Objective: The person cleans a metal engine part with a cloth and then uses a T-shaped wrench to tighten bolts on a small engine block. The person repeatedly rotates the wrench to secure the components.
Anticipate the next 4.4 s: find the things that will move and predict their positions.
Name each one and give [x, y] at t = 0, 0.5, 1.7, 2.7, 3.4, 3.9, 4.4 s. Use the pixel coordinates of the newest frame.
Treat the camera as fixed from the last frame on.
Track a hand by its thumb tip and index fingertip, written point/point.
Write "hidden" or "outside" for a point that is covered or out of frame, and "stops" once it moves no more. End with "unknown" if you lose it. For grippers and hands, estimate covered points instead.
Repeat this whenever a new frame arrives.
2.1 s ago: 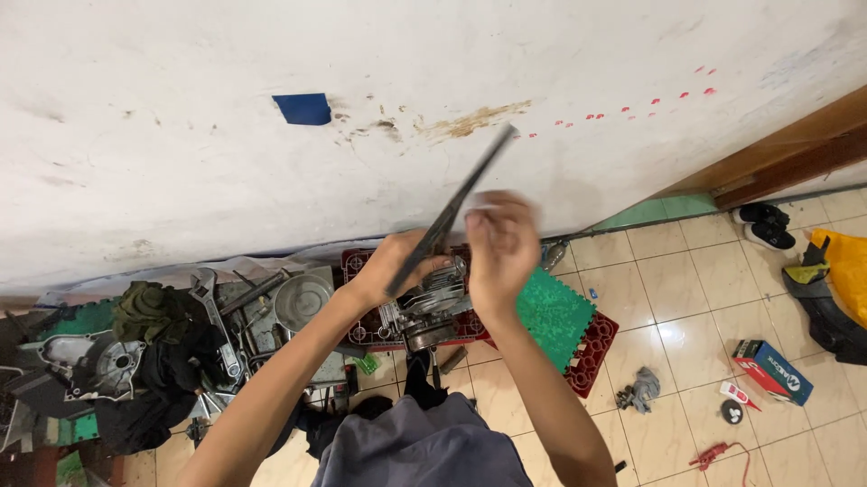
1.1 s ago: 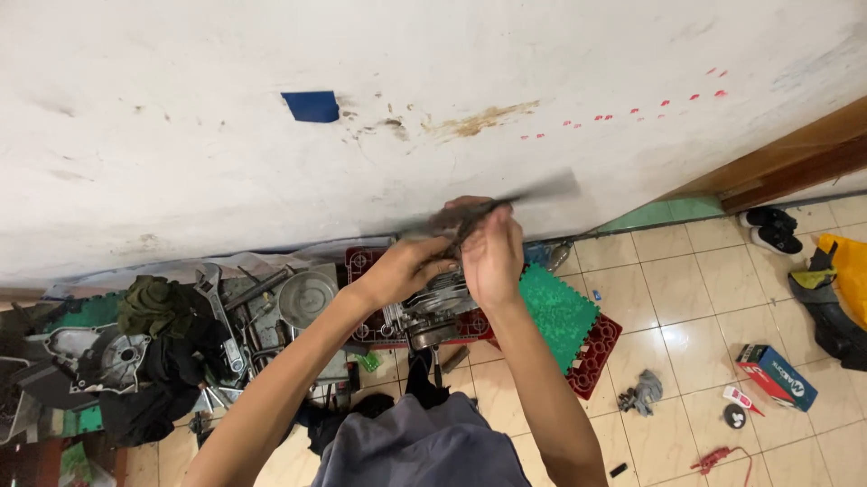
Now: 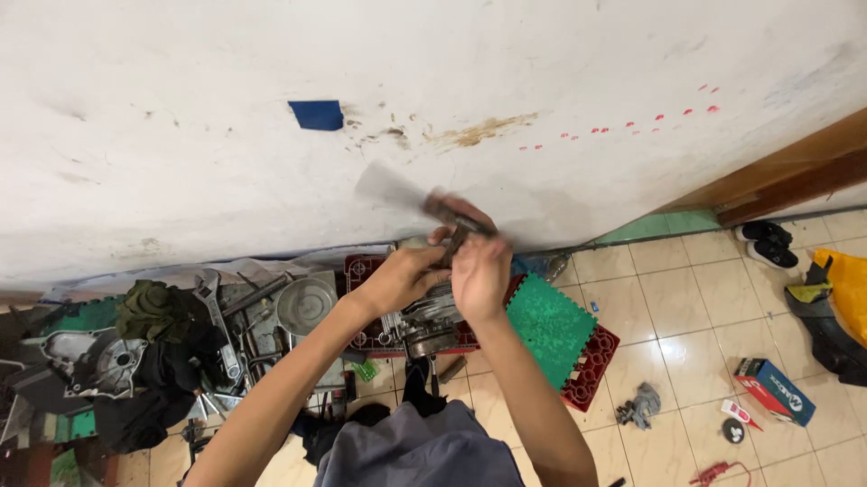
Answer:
black T-handle socket wrench: [462, 225] [451, 211] [463, 211] [464, 230] [473, 233] [467, 232] [467, 227]
right hand: [488, 244]/[461, 205] [481, 231]/[470, 175] [462, 218]/[488, 178] [446, 254]/[452, 228] [447, 261]/[450, 239] [455, 263]/[452, 233] [459, 256]/[456, 228]

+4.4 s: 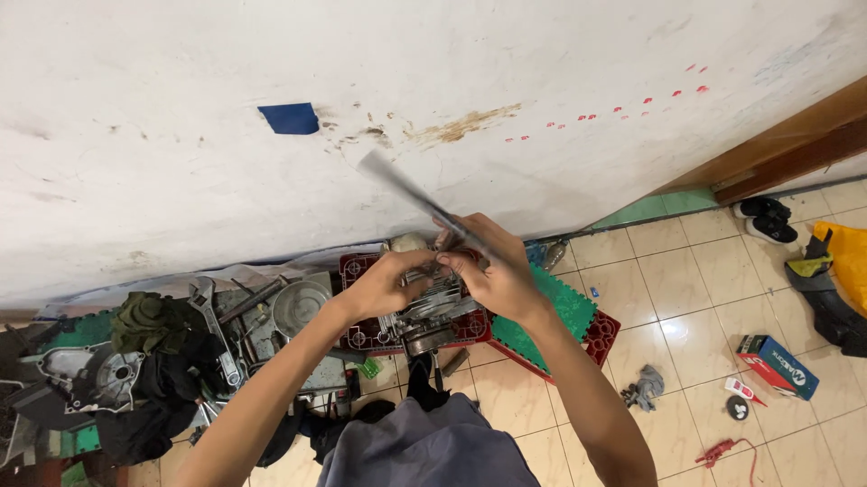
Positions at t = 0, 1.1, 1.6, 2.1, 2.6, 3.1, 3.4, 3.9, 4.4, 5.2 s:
black T-handle socket wrench: [451, 226] [458, 230] [457, 223] [359, 165] [241, 347] [274, 343] [274, 341] [242, 323] [282, 317] [215, 399]
left hand: [431, 287]/[446, 263] [438, 281]/[440, 265] [440, 279]/[439, 263] [396, 267]/[394, 259] [312, 345]/[312, 340] [339, 347]/[339, 341] [340, 349]/[340, 342] [326, 332]/[329, 324] [340, 334]/[340, 321] [265, 390]/[260, 393]
right hand: [444, 257]/[438, 229] [444, 260]/[446, 244] [479, 241]/[471, 232] [446, 275]/[446, 263] [422, 297]/[418, 282] [430, 297]/[420, 286] [447, 272]/[442, 273] [425, 298]/[421, 284] [430, 295]/[423, 284] [291, 316]/[298, 320]

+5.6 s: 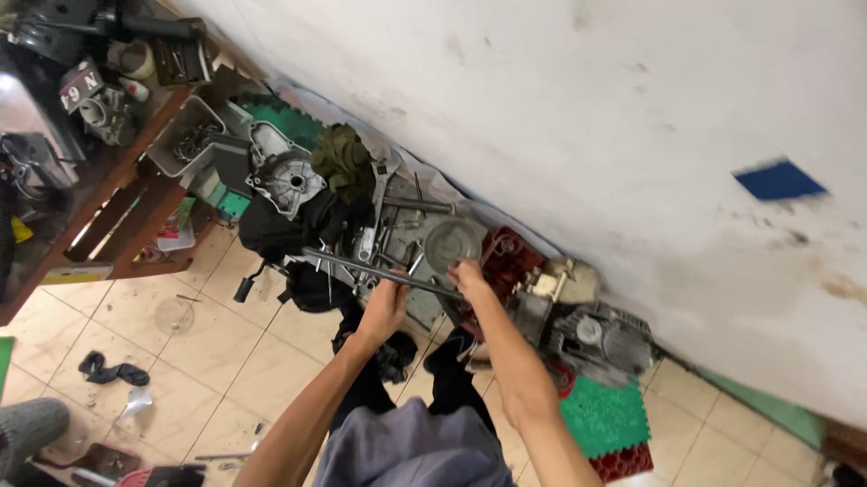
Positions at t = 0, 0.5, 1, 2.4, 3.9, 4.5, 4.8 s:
black T-handle socket wrench: [382, 273] [399, 231] [524, 292] [834, 429] outside outside outside
left hand: [406, 283]/[405, 275] [418, 259]/[415, 253] [510, 308]/[514, 294] [750, 431]/[781, 419] outside outside outside
right hand: [454, 267]/[453, 257] [459, 263]/[463, 250] [547, 327]/[553, 306] [807, 439]/[831, 429] outside outside outside

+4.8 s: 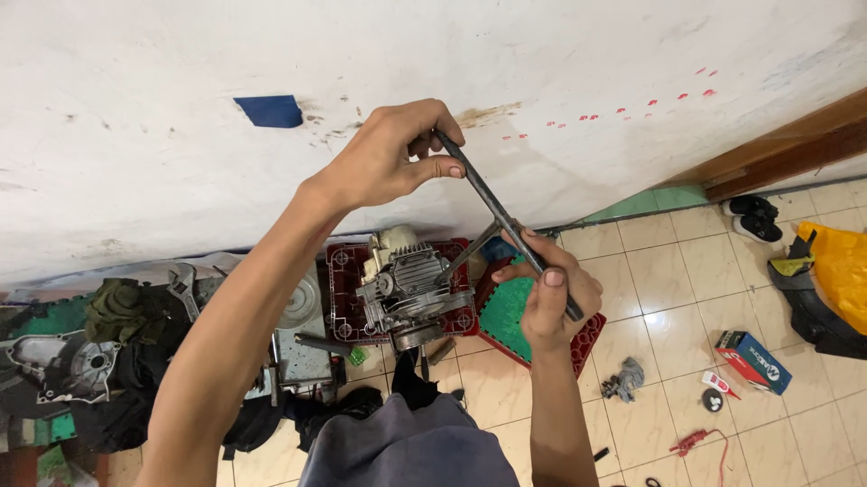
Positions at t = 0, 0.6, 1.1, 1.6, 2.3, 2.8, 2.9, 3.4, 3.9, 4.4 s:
black T-handle socket wrench: [500, 222] [493, 226] [500, 226] [497, 215] [484, 214] [514, 233] [504, 245] [475, 211] [463, 220] [478, 233]
left hand: [465, 174]/[456, 143] [468, 276]/[440, 282] [486, 305]/[483, 289] [442, 164]/[454, 131] [460, 271]/[469, 252] [465, 281]/[469, 260] [468, 282]/[473, 266] [458, 278]/[467, 262] [465, 266]/[468, 257] [473, 258]/[478, 251]
right hand: [559, 269]/[534, 234] [565, 163]/[521, 182] [510, 248]/[492, 232] [470, 236]/[467, 224] [468, 237]/[481, 222] [568, 226]/[597, 210] [543, 201]/[586, 172] [493, 320]/[483, 323] [522, 233]/[588, 189] [575, 304]/[575, 300]

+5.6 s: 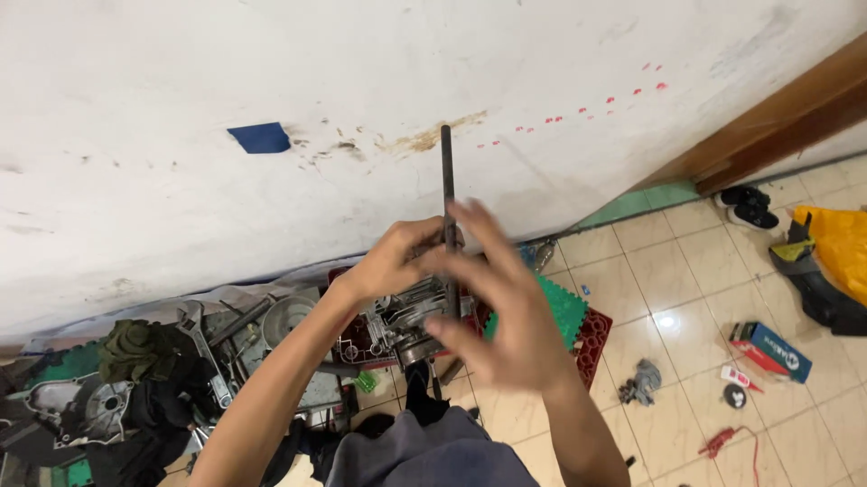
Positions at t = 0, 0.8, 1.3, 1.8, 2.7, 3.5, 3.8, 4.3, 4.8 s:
black T-handle socket wrench: [450, 223] [450, 217] [442, 214] [439, 222] [466, 220] [462, 221] [453, 212] [472, 211] [476, 235]
left hand: [441, 258]/[451, 246] [454, 245]/[449, 241] [448, 246]/[453, 239] [447, 254]/[450, 244] [454, 250]/[457, 229] [461, 256]/[445, 243] [464, 247]/[443, 230] [452, 250]/[466, 223] [468, 259]/[462, 239]
right hand: [431, 319]/[427, 259] [545, 268]/[549, 276] [387, 321]/[401, 291] [507, 306]/[505, 304] [489, 257]/[469, 247] [478, 227]/[474, 212] [435, 268]/[442, 248] [454, 264]/[452, 253] [442, 274]/[443, 262]

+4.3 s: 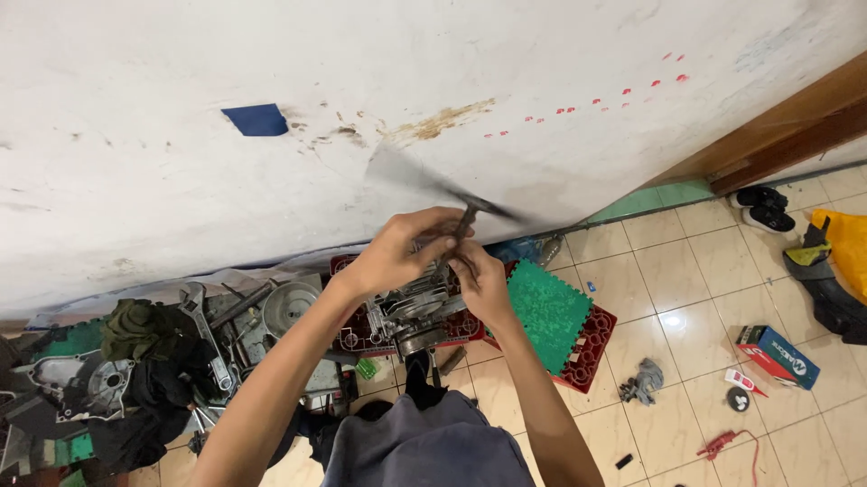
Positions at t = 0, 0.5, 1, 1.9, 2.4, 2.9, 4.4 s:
black T-handle socket wrench: [473, 206] [476, 230] [466, 221] [486, 211] [480, 215] [462, 219] [309, 231]
left hand: [449, 246]/[465, 219] [466, 255]/[461, 234] [459, 261]/[466, 241] [463, 251]/[476, 229] [477, 257]/[475, 225] [464, 254]/[457, 238] [339, 257]/[334, 241]
right hand: [453, 259]/[451, 247] [440, 269]/[442, 257] [449, 269]/[447, 257] [452, 271]/[452, 262] [448, 274]/[448, 259] [447, 285]/[445, 267] [436, 287]/[436, 274]

